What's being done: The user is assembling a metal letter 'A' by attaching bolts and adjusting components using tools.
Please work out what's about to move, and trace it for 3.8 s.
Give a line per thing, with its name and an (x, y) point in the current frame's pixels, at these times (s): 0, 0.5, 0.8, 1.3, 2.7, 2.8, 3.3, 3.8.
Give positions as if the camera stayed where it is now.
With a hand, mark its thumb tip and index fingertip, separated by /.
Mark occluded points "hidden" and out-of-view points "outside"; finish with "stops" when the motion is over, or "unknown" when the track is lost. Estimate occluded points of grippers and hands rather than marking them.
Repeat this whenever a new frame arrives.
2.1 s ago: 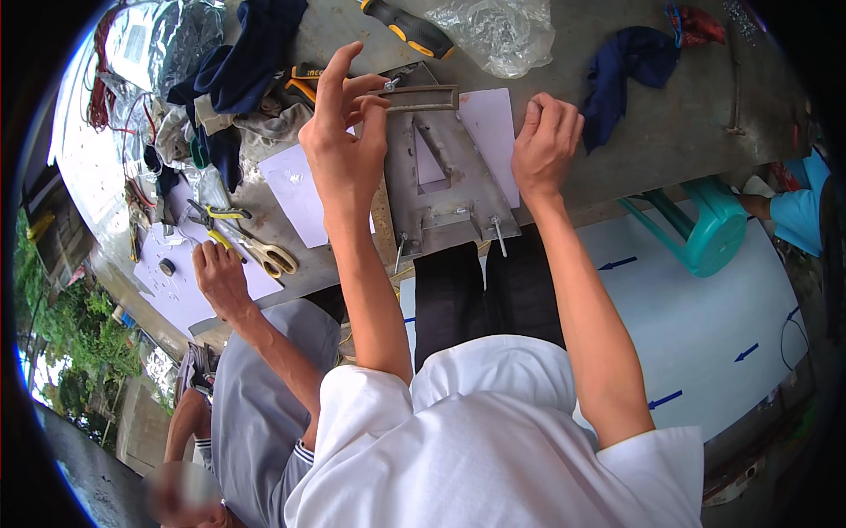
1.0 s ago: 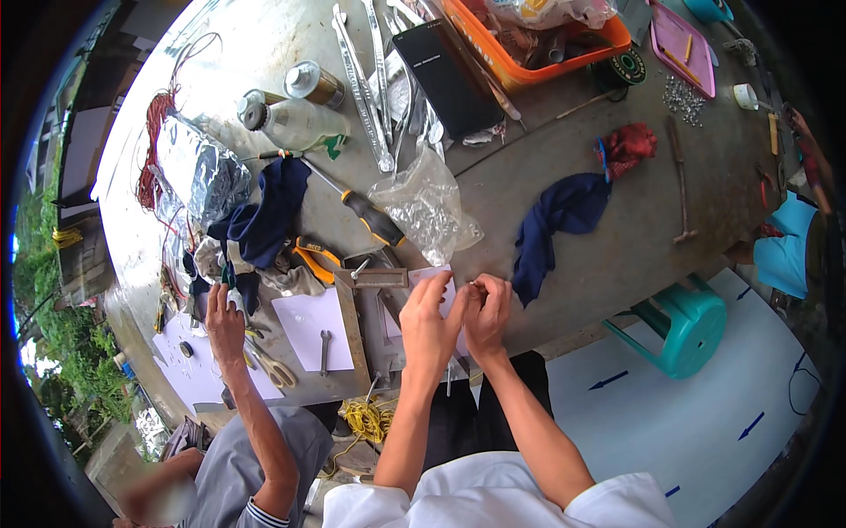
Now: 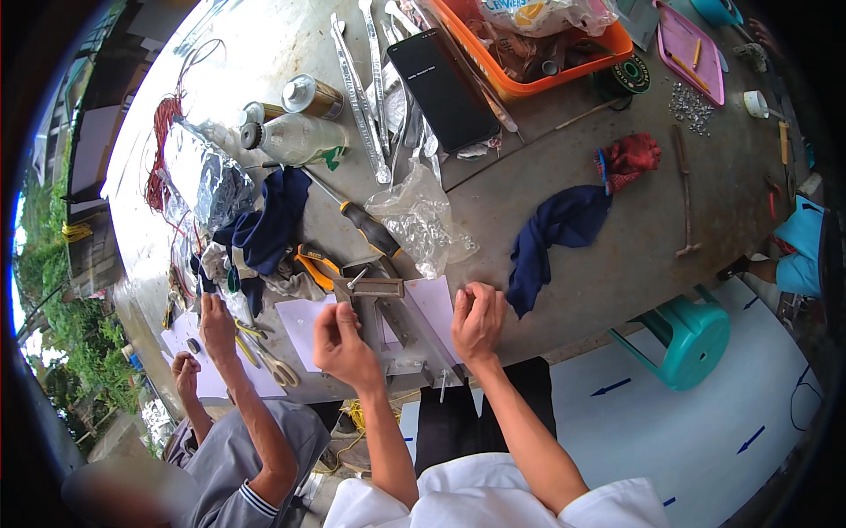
metal letter A with bolts: (407, 338) (407, 338) (407, 338) (407, 338) (407, 338) (407, 338) (377, 347) (376, 346)
left hand: (348, 302)/(348, 302) (342, 287)/(342, 282) (335, 289)/(335, 281) (347, 284)/(347, 275) (347, 293)/(337, 285) (342, 296)/(333, 289) (339, 288)/(333, 282) (350, 281)/(345, 273)
right hand: (461, 292)/(467, 286) (459, 290)/(465, 282) (461, 288)/(468, 280) (462, 287)/(466, 281) (435, 304)/(434, 290) (401, 312)/(394, 283) (358, 309)/(366, 285) (364, 304)/(362, 278)

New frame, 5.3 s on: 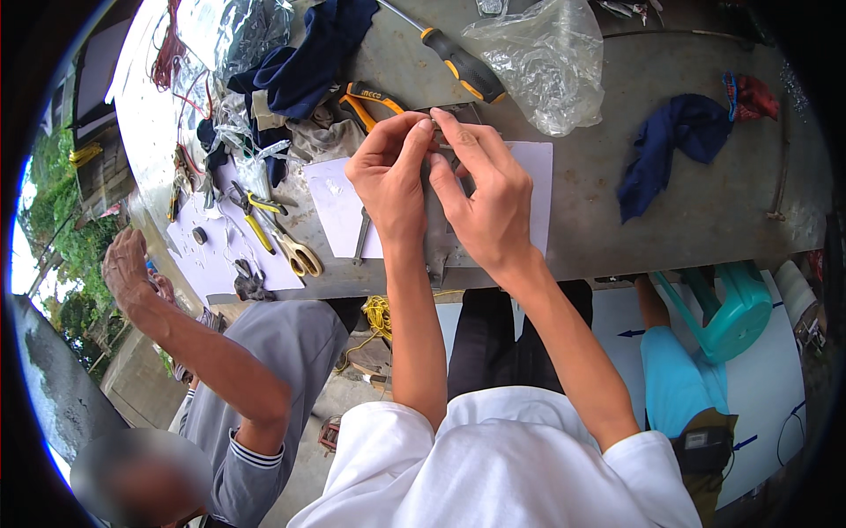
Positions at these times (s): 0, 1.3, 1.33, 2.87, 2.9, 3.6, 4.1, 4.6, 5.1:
metal letter A with bolts: (442, 227) (455, 216) (454, 218) (453, 224) (452, 225) (450, 225) (441, 235) stops
left hand: (423, 122)/(424, 116) (428, 118)/(426, 113) (429, 118)/(427, 113) (434, 109)/(436, 109) stops
right hand: (441, 158)/(438, 113) (453, 149)/(450, 111) (456, 146)/(454, 109) (476, 252)/(474, 246) (475, 251)/(475, 246) (473, 251)/(476, 245) (519, 215)/(519, 206) (574, 190)/(580, 186) (532, 166)/(522, 135)

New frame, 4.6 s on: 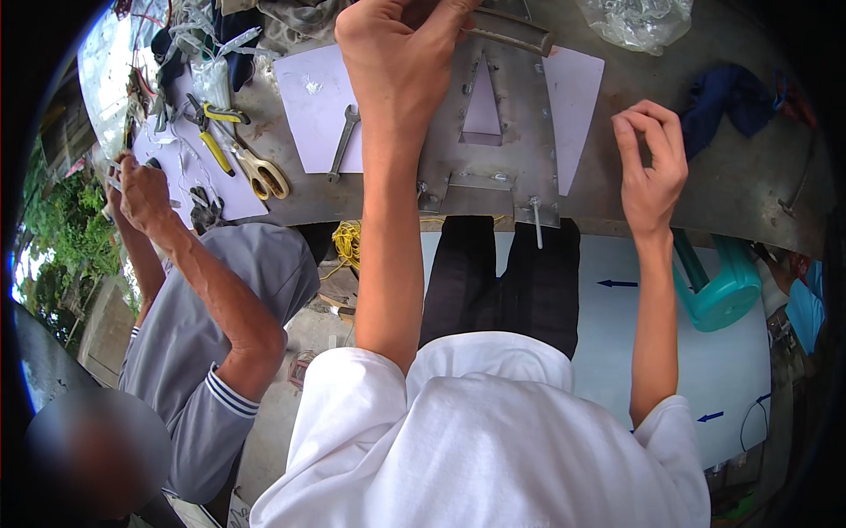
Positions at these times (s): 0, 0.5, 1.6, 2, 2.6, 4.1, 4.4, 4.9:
rusty metal try square: (493, 25) (494, 27) (482, 21) (486, 25) (487, 27) (462, 14) (461, 14) hidden
small silver nut: hidden hidden hidden (473, 32) (473, 32) outside outside outside
left hand: outside outside outside outside (474, 48)/(472, 14) (468, 2)/outside (473, 4)/outside (480, 4)/outside
right hand: (616, 119)/(623, 116) (587, 76)/(579, 38) (491, 54)/outside (481, 51)/outside (534, 48)/(537, 14) (486, 48)/outside (489, 51)/outside (482, 54)/outside

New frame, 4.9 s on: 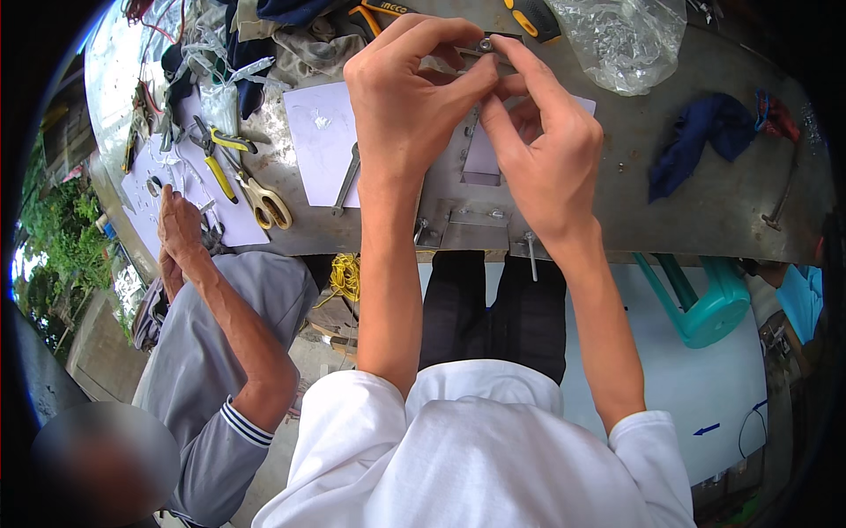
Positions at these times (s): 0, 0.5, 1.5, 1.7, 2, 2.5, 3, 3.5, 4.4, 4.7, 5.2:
left hand: (487, 53)/(477, 30) (488, 51)/(481, 34) (485, 55)/(477, 36) (485, 55)/(476, 36) (485, 57)/(478, 33) (484, 56)/(481, 33) (482, 55)/(480, 32) (485, 59)/(476, 29) (441, 75)/(445, 23) (416, 76)/(429, 22) (411, 86)/(422, 34)
right hand: (486, 101)/(496, 39) (487, 100)/(500, 37) (486, 103)/(496, 42) (483, 101)/(496, 38) (485, 102)/(497, 37) (485, 101)/(495, 40) (485, 102)/(496, 43) (486, 102)/(497, 47) (487, 99)/(498, 52) (481, 107)/(499, 59) (475, 114)/(489, 74)

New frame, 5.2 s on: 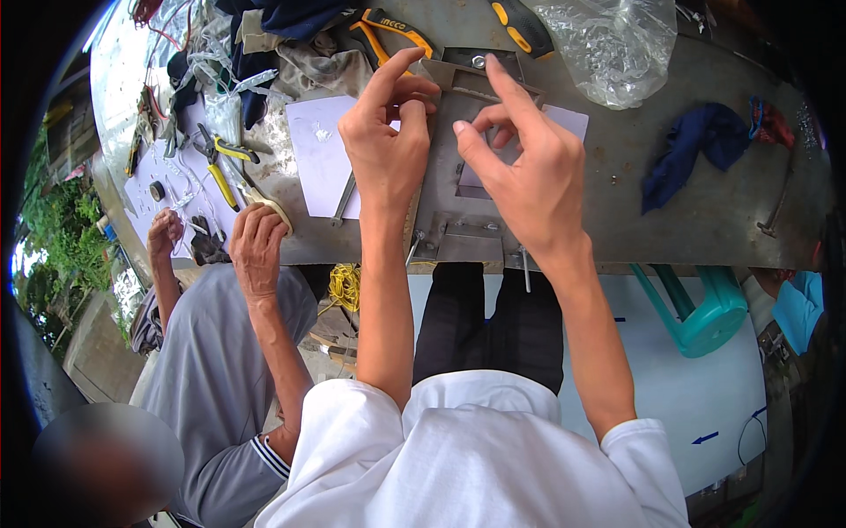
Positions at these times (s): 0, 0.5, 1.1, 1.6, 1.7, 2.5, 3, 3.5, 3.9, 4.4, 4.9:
left hand: (409, 101)/(420, 50) (409, 101)/(420, 50) (430, 97)/(437, 52) (429, 95)/(437, 52) (428, 94)/(437, 52) (426, 94)/(437, 51) (425, 93)/(434, 48) (418, 91)/(429, 46) stops
right hand: (470, 130)/(483, 90) (463, 149)/(478, 106) (475, 158)/(487, 113) (478, 132)/(492, 83) (477, 130)/(491, 79) (475, 130)/(487, 79) (477, 143)/(492, 76) (460, 168)/(492, 88) (454, 167)/(486, 81) (458, 155)/(495, 86) (466, 128)/(501, 69)

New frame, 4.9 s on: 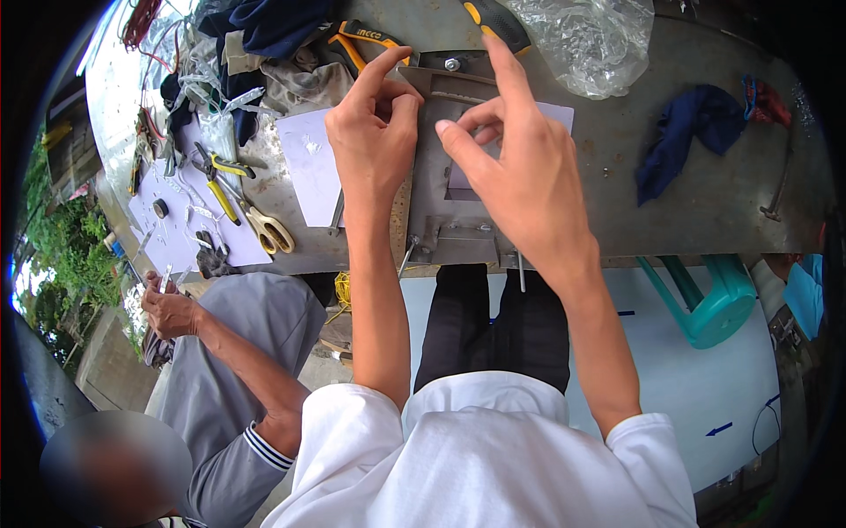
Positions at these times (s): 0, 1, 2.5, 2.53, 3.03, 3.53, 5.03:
left hand: (401, 97)/(405, 52) (401, 96)/(404, 52) (432, 98)/(417, 60) (434, 98)/(418, 60) (371, 83)/(368, 59) (396, 44)/(384, 27) (387, 49)/(364, 28)
right hand: (445, 132)/(477, 70) (443, 147)/(466, 100) (445, 144)/(494, 67) (453, 124)/(506, 49) (436, 130)/(491, 51) (433, 138)/(480, 67) (396, 187)/(458, 88)

